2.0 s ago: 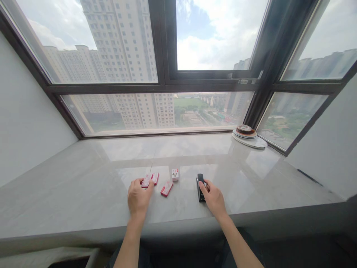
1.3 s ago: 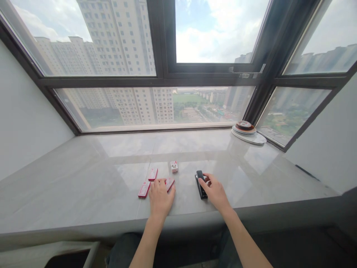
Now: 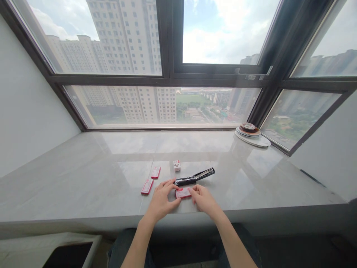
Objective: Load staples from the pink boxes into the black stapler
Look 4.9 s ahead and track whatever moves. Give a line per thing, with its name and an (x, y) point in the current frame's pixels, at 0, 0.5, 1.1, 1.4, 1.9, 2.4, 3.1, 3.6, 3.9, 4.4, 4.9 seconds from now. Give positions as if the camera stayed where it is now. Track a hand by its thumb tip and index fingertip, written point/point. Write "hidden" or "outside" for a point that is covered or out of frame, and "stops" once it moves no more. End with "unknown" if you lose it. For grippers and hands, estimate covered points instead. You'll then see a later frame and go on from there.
black stapler: (194, 178) (194, 178) (194, 178) (194, 179) (192, 180) (193, 179) (179, 180) (189, 181) (190, 181) (197, 186) (175, 182)
pink staple box: (183, 193) (185, 190) (178, 193) (178, 193) (185, 193) (186, 191) (186, 191) (161, 191) (155, 187) hidden hidden
pink staple box: (156, 172) (156, 172) (156, 172) (156, 172) (156, 172) (156, 172) (156, 172) (156, 172) (155, 173) (170, 166) (163, 175)
small white patterned box: (177, 165) (177, 165) (177, 165) (177, 165) (177, 165) (177, 165) (177, 165) (177, 165) (177, 165) (177, 167) (169, 176)
left hand: (178, 199)/(180, 190) (176, 198)/(178, 189) (175, 198)/(177, 188) (175, 198)/(176, 188) (171, 193)/(172, 194) (181, 190)/(181, 185) (186, 193)/(181, 190) (163, 192)/(161, 193) (157, 185)/(156, 180) (178, 174)/(174, 163) (169, 185)/(168, 176)
right hand: (193, 187)/(194, 193) (194, 182)/(193, 182) (177, 180)/(176, 181) (177, 181)/(176, 183) (197, 188)/(199, 192) (209, 180)/(210, 177) (177, 182)/(179, 177) (187, 180)/(190, 177) (188, 180)/(190, 177) (195, 177)/(198, 186) (175, 180)/(172, 183)

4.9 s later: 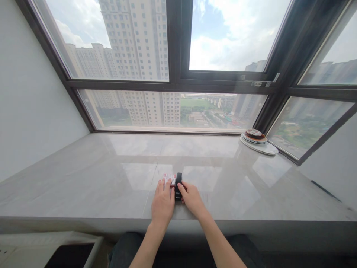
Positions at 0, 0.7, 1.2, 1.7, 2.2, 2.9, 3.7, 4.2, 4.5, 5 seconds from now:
black stapler: (178, 186) (147, 179) stops
pink staple box: (167, 178) (140, 172) stops
small white patterned box: (173, 179) (145, 171) stops
left hand: (173, 189)/(172, 180) (140, 180)/(144, 173) (140, 179)/(142, 172) (150, 184)/(153, 174) (184, 196)/(182, 182) (184, 195)/(183, 182) unknown
right hand: (179, 184)/(176, 188) (147, 183)/(149, 182) (148, 182)/(149, 179) (200, 192)/(201, 179) (197, 194)/(201, 180) unknown

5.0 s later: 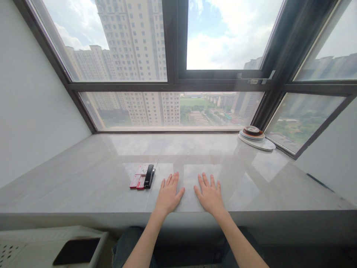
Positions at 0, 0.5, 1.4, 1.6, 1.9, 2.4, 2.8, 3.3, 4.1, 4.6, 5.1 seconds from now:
black stapler: (150, 176) (150, 176) (150, 176) (150, 176) (150, 176) (179, 176) (186, 173) (190, 173) stops
pink staple box: (141, 182) (141, 182) (141, 182) (141, 182) (141, 182) (141, 182) (141, 182) (141, 182) (190, 188) (181, 188) (188, 188)
left hand: (183, 189)/(180, 174) (183, 189)/(180, 175) (183, 189)/(179, 175) (183, 190)/(181, 177) (176, 203)/(179, 187) (179, 194)/(180, 187) (182, 188)/(181, 177) (153, 187)/(148, 178) (182, 193)/(183, 180) (182, 194)/(183, 181) (181, 189)/(181, 182)
right hand: (197, 188)/(200, 175) (197, 187)/(200, 176) (197, 188)/(200, 176) (189, 182)/(193, 175) (147, 173)/(156, 161) (179, 177)/(174, 169) (194, 164)/(193, 160) (212, 181)/(206, 179) (197, 185)/(200, 189) (188, 189)/(186, 190) (198, 190)/(196, 183)

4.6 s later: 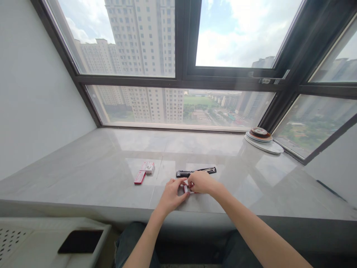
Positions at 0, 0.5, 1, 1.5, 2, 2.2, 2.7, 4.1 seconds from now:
black stapler: (195, 172) (195, 172) (196, 172) (196, 177) (197, 178) (197, 177) (185, 179) (198, 184)
pink staple box: (188, 187) (195, 188) stops
left hand: (188, 193)/(189, 180) (187, 188)/(187, 181) (182, 178)/(180, 173) (185, 184)/(182, 180) (185, 184)/(182, 179) (185, 184)/(183, 179) (185, 184)/(182, 180) (146, 181)/(140, 175)
right hand: (194, 188)/(192, 189) (204, 190)/(202, 183) (194, 188)/(193, 186) (187, 179)/(186, 177) (205, 178)/(205, 181) (210, 171)/(208, 170) (189, 180)/(188, 178) (205, 179)/(200, 182)

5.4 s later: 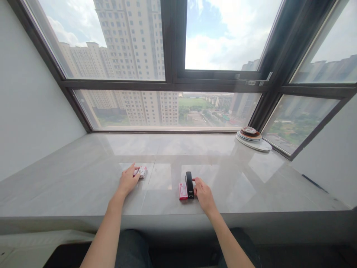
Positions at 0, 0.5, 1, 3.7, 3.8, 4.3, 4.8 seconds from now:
black stapler: (190, 185) (190, 185) (190, 185) (247, 174) stops
pink staple box: (183, 191) (183, 191) (183, 191) (243, 182) stops
pink staple box: (136, 173) (136, 187) (183, 190) (243, 176) stops
pink staple box: (137, 176) (137, 192) (183, 194) (243, 179) stops
small white patterned box: (143, 171) (143, 171) (143, 171) (234, 167) stops
left hand: (139, 174)/(141, 167) (137, 192)/(137, 182) (183, 199)/(186, 182) (237, 168)/(229, 165) (227, 171)/(219, 165) (171, 183)/(171, 173) (172, 184)/(170, 173)
right hand: (199, 179)/(192, 184) (199, 179)/(193, 188) (194, 181)/(192, 187) (252, 187)/(252, 170) (253, 183)/(255, 167) (197, 183)/(199, 171) (197, 183)/(199, 172)

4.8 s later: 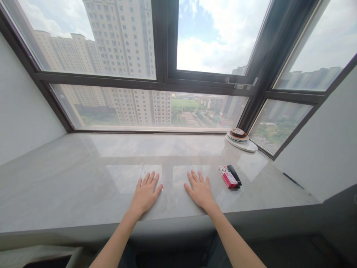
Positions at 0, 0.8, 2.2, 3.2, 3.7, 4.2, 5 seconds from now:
black stapler: (234, 176) (234, 176) (234, 176) (234, 176) (234, 176) (214, 179) (182, 185)
pink staple box: (229, 183) (229, 183) (229, 183) (229, 183) (229, 183) (198, 186) (149, 190)
pink staple box: (230, 178) (230, 178) (230, 178) (230, 178) (230, 178) (199, 180) (150, 182)
pink staple box: (230, 181) (230, 181) (230, 181) (230, 181) (230, 181) (199, 183) (150, 186)
small white patterned box: (223, 170) (223, 170) (223, 170) (223, 170) (223, 170) (197, 171) (156, 174)
left hand: (161, 187)/(160, 175) (160, 186)/(160, 175) (160, 186)/(160, 175) (161, 187)/(160, 175) (160, 186)/(159, 175) (160, 186)/(157, 175) (154, 186)/(148, 182)
right hand: (187, 185)/(189, 173) (187, 184)/(189, 173) (188, 184)/(189, 173) (188, 184)/(189, 173) (205, 173)/(202, 171) unknown

